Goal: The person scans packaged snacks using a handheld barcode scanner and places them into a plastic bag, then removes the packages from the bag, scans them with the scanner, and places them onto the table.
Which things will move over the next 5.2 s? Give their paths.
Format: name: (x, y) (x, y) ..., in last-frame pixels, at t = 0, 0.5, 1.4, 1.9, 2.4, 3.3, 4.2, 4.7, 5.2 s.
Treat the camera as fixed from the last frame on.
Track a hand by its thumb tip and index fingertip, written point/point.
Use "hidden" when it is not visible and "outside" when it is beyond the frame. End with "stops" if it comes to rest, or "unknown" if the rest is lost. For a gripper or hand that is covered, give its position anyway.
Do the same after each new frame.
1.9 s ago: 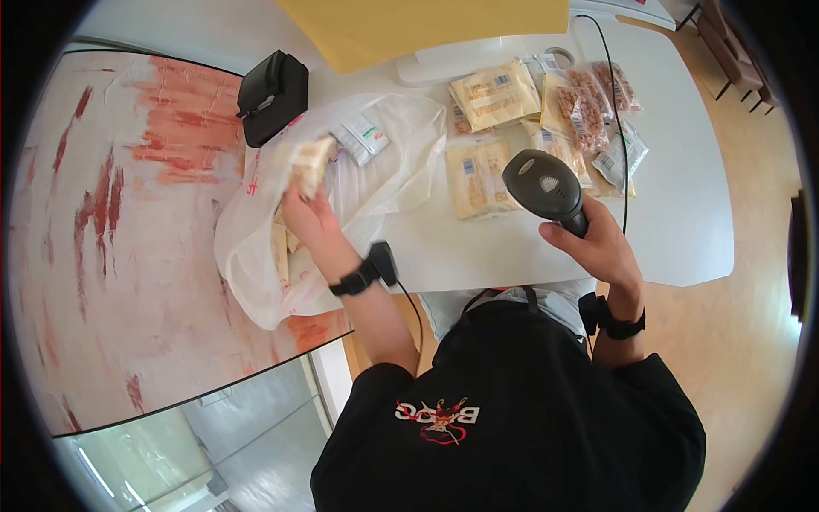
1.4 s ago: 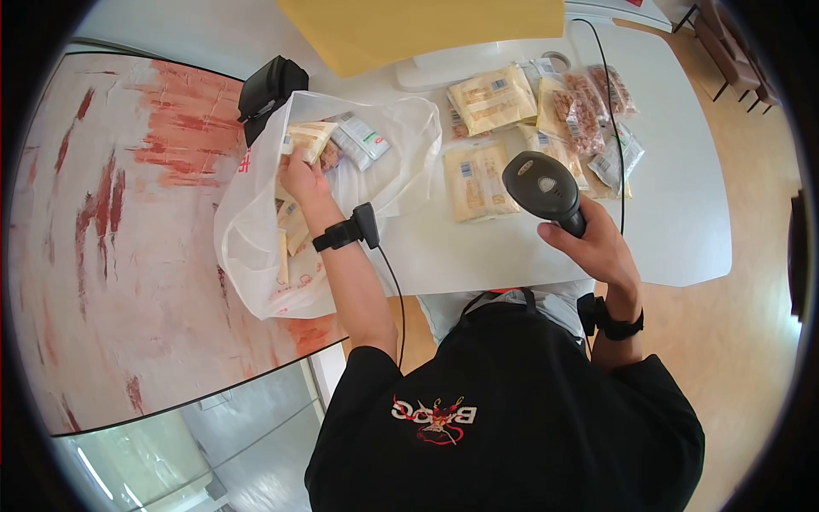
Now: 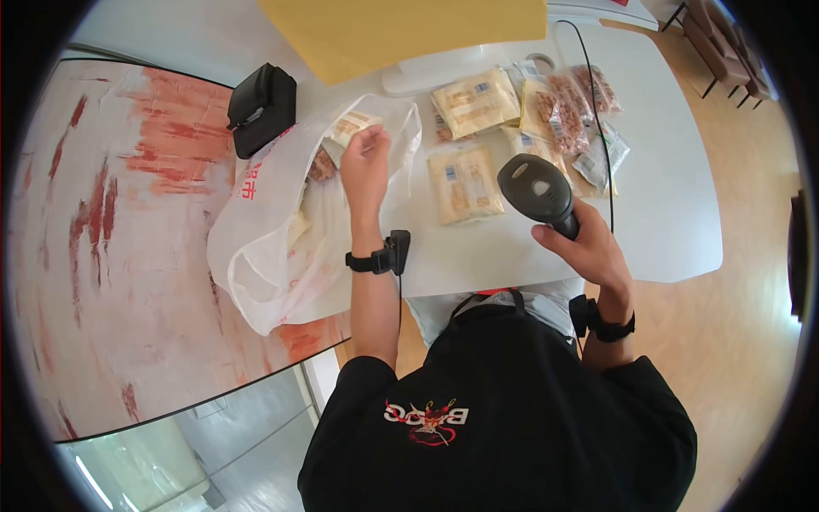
yellow snack packet: (353, 125) (353, 125) (353, 125) (382, 151) (286, 144) (294, 178) stops
left hand: (383, 135)/(373, 130) (357, 210)/(333, 201) (241, 152)/(251, 153) (373, 157)/(352, 151) (271, 150)/(274, 155) (210, 165)/(224, 154) (214, 159)/(212, 138) (223, 159)/(220, 169) (218, 212)/(246, 212)

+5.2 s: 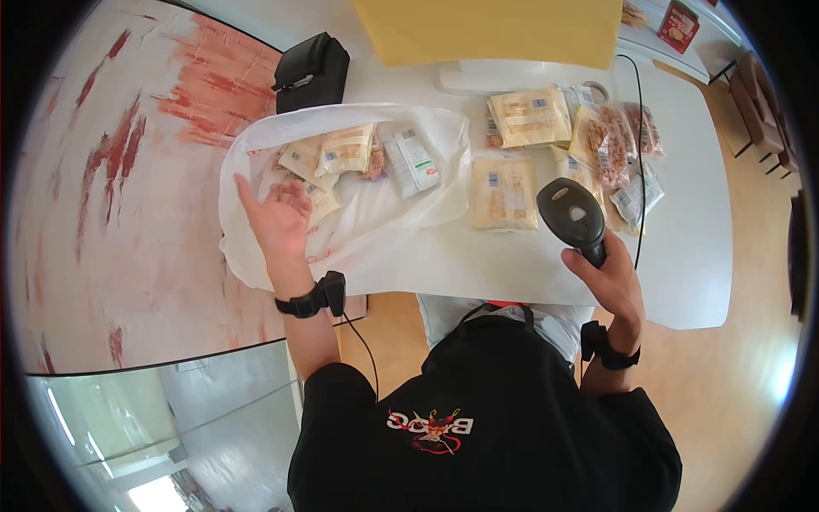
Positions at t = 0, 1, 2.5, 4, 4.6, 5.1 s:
black handheld barcode scanner: (573, 218) (570, 219) (610, 223) (561, 233) (567, 232) (575, 229)
white plastic bag: (335, 195) (339, 197) (339, 197) (339, 197) (330, 199) (318, 211)
yellow snack packet: (505, 195) (505, 195) (514, 202) (359, 208) (361, 215) (361, 215)
left hand: (253, 169)/(282, 176) (341, 226)/(330, 209) (503, 208)/(481, 176) (363, 212)/(380, 201) (405, 251)/(397, 259) (473, 223)/(455, 200)
right hand: (567, 255)/(573, 233) (563, 257)/(570, 242) (591, 258)/(598, 256) (550, 273)/(560, 257) (556, 271)/(565, 256) (565, 267)/(573, 253)

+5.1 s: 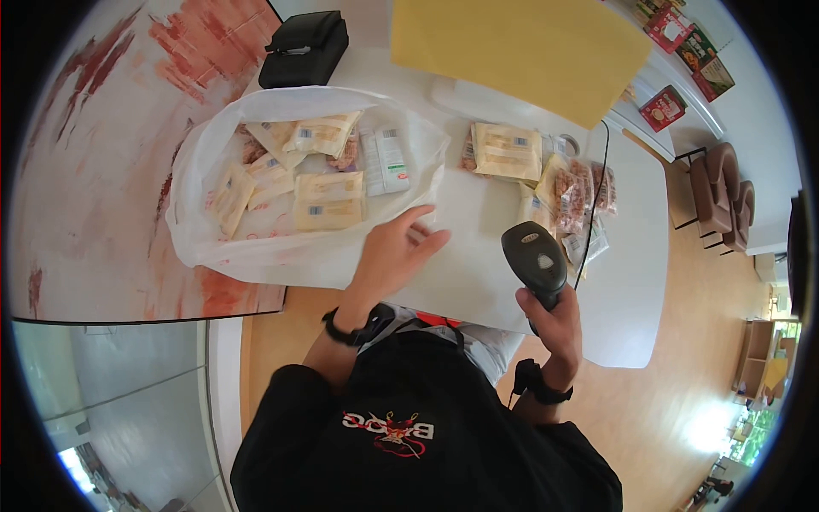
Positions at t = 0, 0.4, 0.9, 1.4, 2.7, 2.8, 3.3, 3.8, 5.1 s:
black handheld barcode scanner: (535, 261) (552, 267) (559, 258) (552, 256) (568, 266) (568, 265) (528, 265) (520, 259) (581, 274)
yellow snack packet: (508, 151) (508, 152) (487, 176) (396, 199) (323, 192) stops
clear packet of reddish nuts: (468, 151) (468, 151) (468, 151) (468, 151) (482, 155) (479, 159) (484, 183) (275, 205) (262, 224)
left hand: (441, 236)/(424, 210) (491, 161)/(470, 161) (467, 185)/(463, 180) (376, 213)/(370, 205) (489, 161)/(474, 146) (483, 165)/(472, 148) (481, 171)/(488, 169) (273, 193)/(269, 191) (524, 208)/(514, 209)
right hand: (520, 293)/(527, 282) (534, 298)/(541, 288) (536, 287)/(540, 284) (533, 285)/(533, 279) (549, 294)/(549, 297) (548, 293)/(550, 296) (511, 300)/(517, 286) (506, 291)/(514, 280) (560, 296)/(562, 299)

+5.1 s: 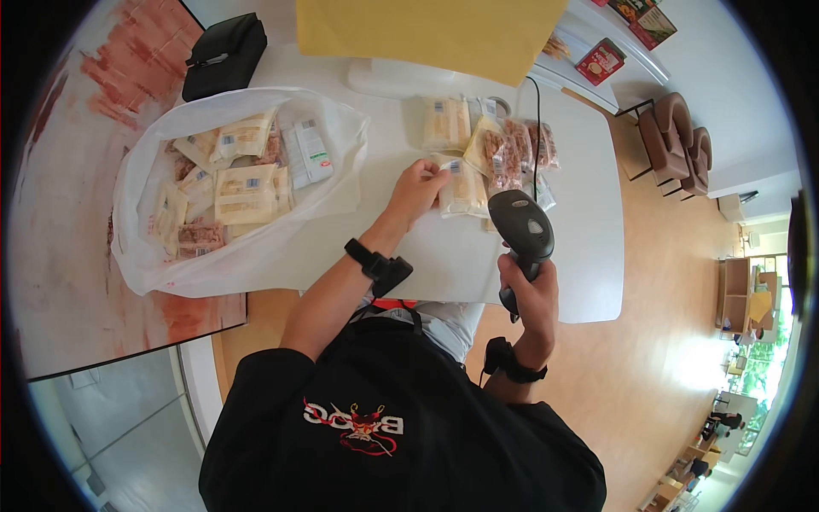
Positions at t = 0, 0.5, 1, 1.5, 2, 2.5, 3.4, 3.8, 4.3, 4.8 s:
black handheld barcode scanner: (522, 232) (472, 232) (473, 226) (486, 228) (494, 232) (493, 231) (463, 223) (458, 220) (475, 222) (509, 235)
yellow snack packet: (461, 187) (412, 204) (190, 183) (212, 190) stops
yellow snack packet: (447, 123) (447, 123) (447, 123) (447, 123) (451, 118) (451, 124) (375, 180) (193, 184) (189, 171) (189, 171)
left hand: (453, 174)/(444, 178) (393, 193)/(393, 196) (172, 198)/(173, 195) (240, 171)/(217, 170) (459, 115)/(432, 106) (464, 136)/(441, 117) (397, 183)/(383, 161) (193, 178)/(179, 180) (232, 151)/(203, 150) (508, 154)/(486, 134)
right hand: (502, 259)/(507, 261) (453, 269)/(460, 261) (460, 258)/(468, 255) (471, 262)/(480, 257) (478, 266)/(485, 263) (477, 264)/(483, 259) (443, 264)/(450, 250) (443, 260)/(450, 251) (460, 261)/(467, 252) (489, 269)/(495, 261)

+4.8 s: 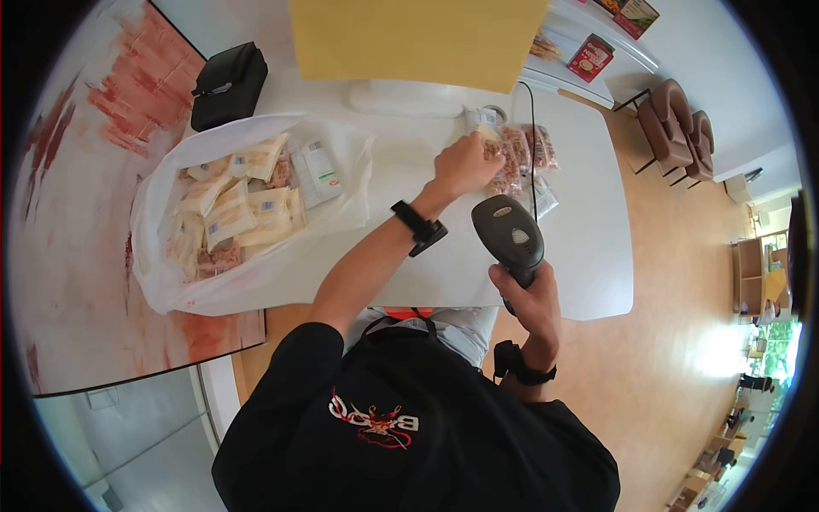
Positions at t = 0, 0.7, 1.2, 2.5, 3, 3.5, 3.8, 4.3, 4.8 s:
black handheld barcode scanner: (509, 237) (525, 253) (512, 242) (455, 249) (478, 246) (523, 251) (526, 253) (510, 239) (493, 238)
clear packet of reddish nuts: (507, 163) (487, 166) (401, 191) (243, 203) (206, 175) stops
yellow snack packet: (485, 137) (485, 137) (485, 137) (485, 137) (485, 137) (491, 157) (482, 159) (449, 190) (251, 195)
left hand: (504, 159)/(482, 142) (488, 169)/(467, 157) (399, 178)/(409, 169) (233, 206)/(231, 195) (263, 166)/(249, 151) (482, 162)/(461, 143) (474, 165)/(463, 162) (433, 191)/(432, 191) (239, 213)/(233, 206)
right hand: (492, 270)/(499, 263) (514, 281)/(519, 273) (498, 271)/(504, 267) (450, 284)/(454, 263) (473, 277)/(479, 263) (508, 281)/(515, 273) (511, 284)/(518, 277) (489, 269)/(496, 270) (479, 269)/(487, 267)

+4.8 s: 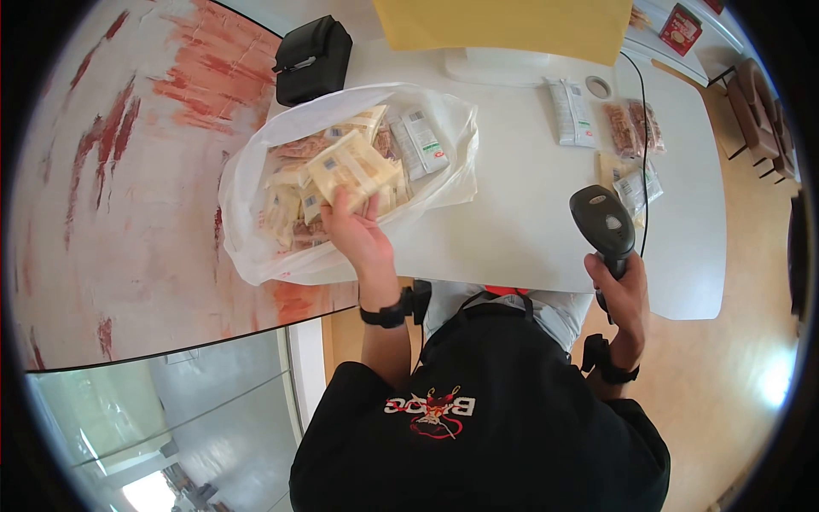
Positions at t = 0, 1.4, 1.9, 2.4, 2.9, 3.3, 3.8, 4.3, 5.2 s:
black handheld barcode scanner: (604, 227) (640, 244) (646, 236) (605, 238) (569, 244) (577, 239) (572, 241) (590, 236) (630, 235)
white packet with green stripe: (639, 188) (645, 184) (567, 178) (538, 186) (531, 190) (328, 194) (267, 217) (281, 205) (281, 205)
left hand: (339, 189)/(332, 180) (635, 195)/(622, 176) (558, 185)/(552, 180) (521, 198)/(516, 182) (521, 201)/(520, 180) (342, 216)/(325, 209) (270, 230)/(266, 227) (371, 184)/(378, 172) (626, 173)/(625, 178)
right hand: (589, 258)/(596, 256) (622, 274)/(626, 266) (627, 263)/(627, 265) (591, 273)/(596, 269) (557, 287)/(564, 263) (565, 278)/(572, 263) (564, 280)/(571, 261) (580, 270)/(586, 254) (611, 266)/(616, 260)

